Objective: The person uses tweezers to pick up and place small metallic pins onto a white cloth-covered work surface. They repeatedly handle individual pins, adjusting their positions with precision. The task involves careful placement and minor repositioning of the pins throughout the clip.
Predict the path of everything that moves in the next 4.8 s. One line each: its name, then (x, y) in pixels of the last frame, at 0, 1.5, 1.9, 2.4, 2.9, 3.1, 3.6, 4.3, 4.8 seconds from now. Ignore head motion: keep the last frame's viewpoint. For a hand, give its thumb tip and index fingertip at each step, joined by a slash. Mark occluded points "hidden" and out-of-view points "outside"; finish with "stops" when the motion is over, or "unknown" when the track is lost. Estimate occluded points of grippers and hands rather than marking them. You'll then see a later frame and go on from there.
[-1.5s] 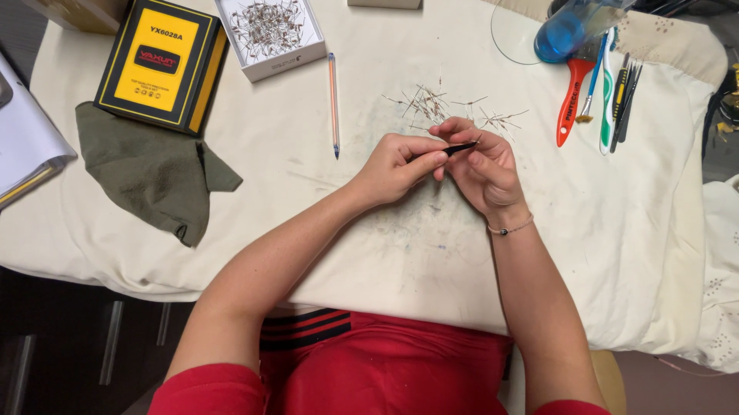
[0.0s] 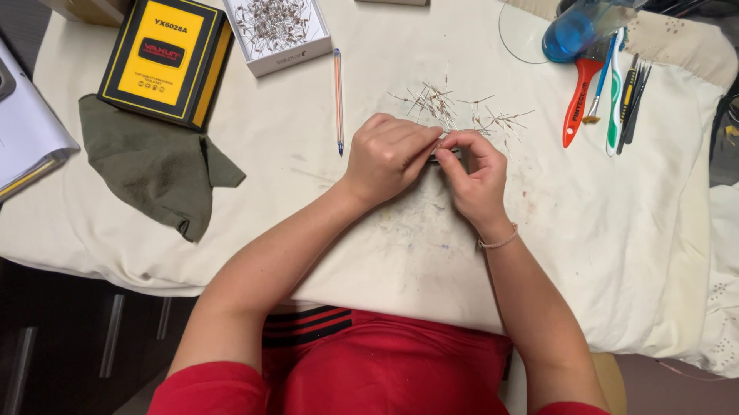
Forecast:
black curved-tip tweezers: (443, 158) (443, 158) (443, 158) (435, 138) (448, 140) (448, 139) (450, 140) (459, 154) (461, 155)
small metal pin: hidden hidden hidden (452, 166) (478, 131) (473, 128) (473, 131) (482, 148) (474, 143)
left hand: (436, 139)/(442, 134) (254, 25)/(257, 15) (261, 38)/(263, 7) (427, 144)/(425, 135) (440, 143)/(452, 132) (442, 145)/(455, 136) (440, 144)/(452, 145) (455, 157)/(469, 160) (455, 158)/(470, 161)
right hand: (438, 149)/(442, 148) (516, 134)/(505, 112) (500, 134)/(498, 124) (460, 178)/(464, 183) (489, 129)/(486, 124) (478, 132)/(475, 128) (477, 133)/(474, 129) (497, 155)/(477, 138) (482, 157)/(476, 138)

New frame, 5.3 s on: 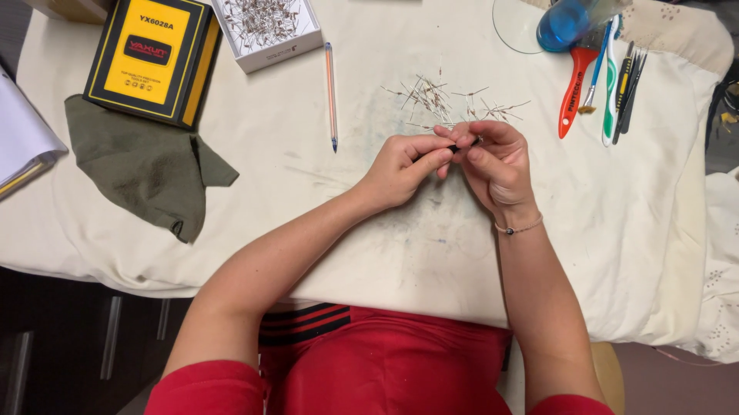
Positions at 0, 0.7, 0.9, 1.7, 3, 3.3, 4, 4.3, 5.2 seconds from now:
black curved-tip tweezers: (453, 149) (460, 138) (472, 142) (435, 163) (290, 31) (271, 32) (427, 115) (435, 134) (440, 136)
small metal pin: (476, 138) hidden hidden (427, 140) hidden hidden hidden hidden hidden
small metal pin: hidden hidden hidden hidden hidden hidden (485, 107) (485, 104) (464, 123)
left hand: (450, 151)/(465, 152) (445, 152)/(432, 147) (419, 110)/(436, 103) (439, 163)/(447, 149) (293, 32)/(299, 30) (257, 19)/(282, 13) (428, 131)/(432, 137) (436, 146)/(446, 140) (433, 146)/(444, 147)
right hand: (468, 153)/(476, 122) (466, 127)/(451, 129) (476, 131)/(461, 142) (439, 158)/(428, 174) (471, 129)/(476, 110) (462, 133)/(461, 122) (490, 115)/(497, 116) (490, 115)/(501, 112) (466, 126)/(467, 118)

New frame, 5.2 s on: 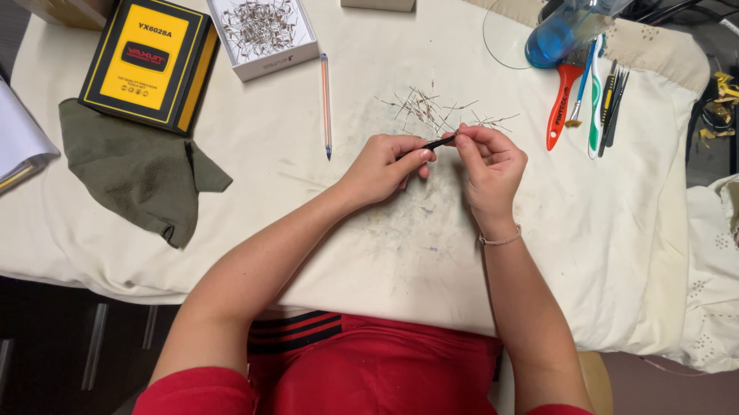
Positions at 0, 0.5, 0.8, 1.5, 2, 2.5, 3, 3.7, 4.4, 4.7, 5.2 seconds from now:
black curved-tip tweezers: (433, 145) (433, 148) (438, 153) (439, 157) (440, 161) (441, 166) (442, 163) (437, 151) (440, 149) (459, 160) (432, 154)
small metal pin: (456, 133) (457, 137) (471, 147) (464, 149) (463, 153) (463, 158) (461, 153) (462, 140) (462, 134) (447, 135) (424, 138)
left hand: (426, 154)/(436, 155) (425, 156)/(436, 158) (429, 162)/(441, 164) (432, 163)/(446, 162) (435, 167)/(447, 166) (437, 173)/(450, 174) (436, 169)/(448, 169) (429, 158)/(441, 153) (433, 160)/(445, 154) (419, 137)/(429, 133) (416, 142)/(422, 139)
right hand: (457, 135)/(459, 128) (459, 138)/(462, 134) (500, 139)/(461, 127) (466, 160)/(453, 142) (458, 168)/(458, 142) (458, 177)/(456, 143) (458, 178)/(450, 139) (455, 156)/(450, 156) (438, 152)/(433, 146) (463, 141)/(460, 140) (430, 154)/(426, 146)

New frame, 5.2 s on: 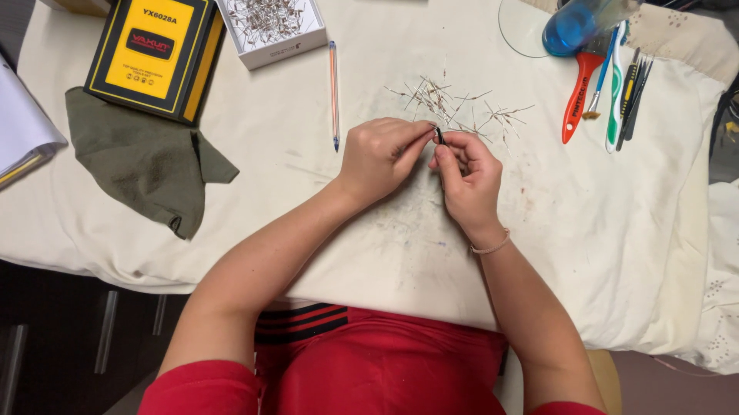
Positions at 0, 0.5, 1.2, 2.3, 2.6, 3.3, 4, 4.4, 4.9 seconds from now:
black curved-tip tweezers: (443, 145) (451, 161) (452, 143) (461, 156) (462, 159) (467, 147) (460, 138) (496, 128) (681, 108)
left hand: (428, 132)/(433, 129) (426, 135)/(430, 126) (423, 117)/(441, 125) (426, 138)/(431, 136) (430, 141)/(436, 139) (431, 134)/(440, 124) (266, 8)/(268, 12) (285, 14)/outside (459, 217)/(478, 167)
right hand: (441, 145)/(437, 137) (440, 145)/(435, 124) (452, 143)/(454, 119) (439, 144)/(442, 141) (444, 143)/(445, 144) (452, 139)/(452, 141) (449, 151)/(452, 116) (471, 131)/(483, 106) (657, 108)/(685, 93)

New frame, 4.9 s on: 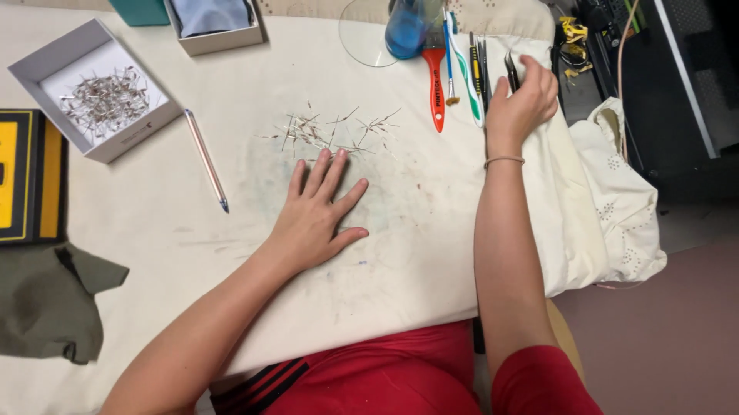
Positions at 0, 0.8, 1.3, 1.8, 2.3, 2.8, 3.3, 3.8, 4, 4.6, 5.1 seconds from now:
black curved-tip tweezers: (513, 76) (499, 97) stops
black straight-tip tweezers: (486, 76) (515, 72) (277, 174) (307, 168) (318, 177) (317, 178) (313, 177) (317, 179) (318, 179) (322, 190) (323, 193)
small metal pin: hidden hidden hidden hidden (369, 148) (360, 151) (346, 152) (341, 159) (342, 159) (344, 176) (348, 178)
left hand: (367, 232)/(366, 181) (365, 233)/(365, 181) (283, 161)/(300, 165) (308, 178)/(326, 171) (320, 186)/(332, 185) (322, 188)/(332, 182) (316, 183)/(331, 188) (319, 184)/(333, 187) (319, 188)/(332, 189) (324, 195)/(339, 200) (327, 197)/(339, 204)
right hand: (504, 78)/(518, 60) (513, 79)/(526, 66) (326, 173)/(326, 158) (371, 147)/(372, 146) (374, 148)/(374, 150) (370, 145)/(372, 144) (357, 156)/(358, 154) (346, 167)/(344, 163) (346, 165)/(344, 162) (347, 181)/(336, 166) (359, 184)/(337, 169)

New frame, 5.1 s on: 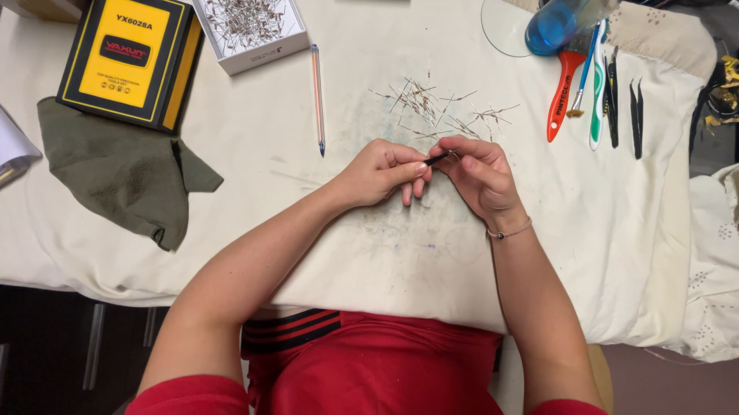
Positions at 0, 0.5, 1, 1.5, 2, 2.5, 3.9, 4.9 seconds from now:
black straight-tip tweezers: (430, 161) (431, 164) (432, 167) (433, 170) (433, 170) (424, 146) (409, 118) (423, 149)
small metal pin: hidden hidden hidden hidden hidden hidden (465, 133) (444, 141)
left hand: (425, 167)/(433, 178) (426, 170)/(434, 180) (427, 173)/(434, 183) (427, 174)/(438, 182) (428, 175)/(439, 182) (422, 155)/(436, 150) (407, 132)/(416, 127) (418, 158)/(430, 155)
right hand: (462, 164)/(443, 143) (442, 168)/(443, 142) (435, 175)/(443, 147) (438, 181)/(440, 139) (438, 178)/(438, 160) (441, 169)/(432, 126) (472, 131)/(474, 132) (459, 148)/(454, 140)

